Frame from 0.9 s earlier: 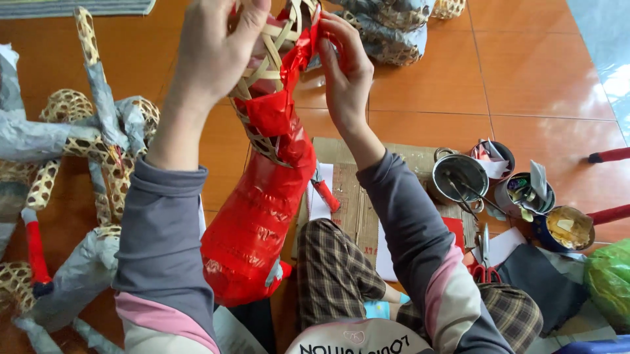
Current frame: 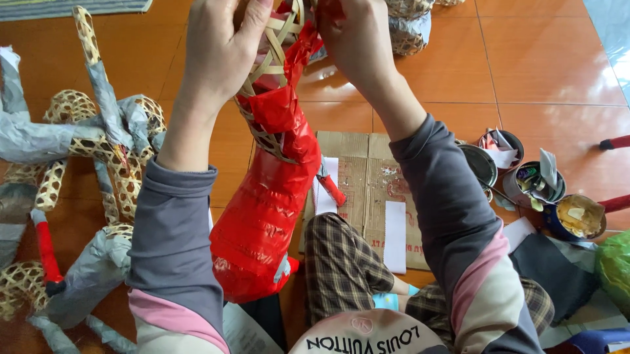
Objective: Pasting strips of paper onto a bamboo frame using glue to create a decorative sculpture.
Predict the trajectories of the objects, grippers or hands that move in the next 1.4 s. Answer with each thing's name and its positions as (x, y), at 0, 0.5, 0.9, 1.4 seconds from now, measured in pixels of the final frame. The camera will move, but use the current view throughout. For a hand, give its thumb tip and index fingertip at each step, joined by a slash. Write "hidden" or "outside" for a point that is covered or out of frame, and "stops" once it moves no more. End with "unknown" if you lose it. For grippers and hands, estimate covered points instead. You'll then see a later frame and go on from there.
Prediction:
left hand: outside (262, 61)/(266, 58) (409, 200)/(412, 188) (393, 245)/(395, 243)
right hand: (326, 11)/(322, 10) (381, 108)/(367, 97) (397, 267)/(396, 262) (452, 235)/(466, 235)

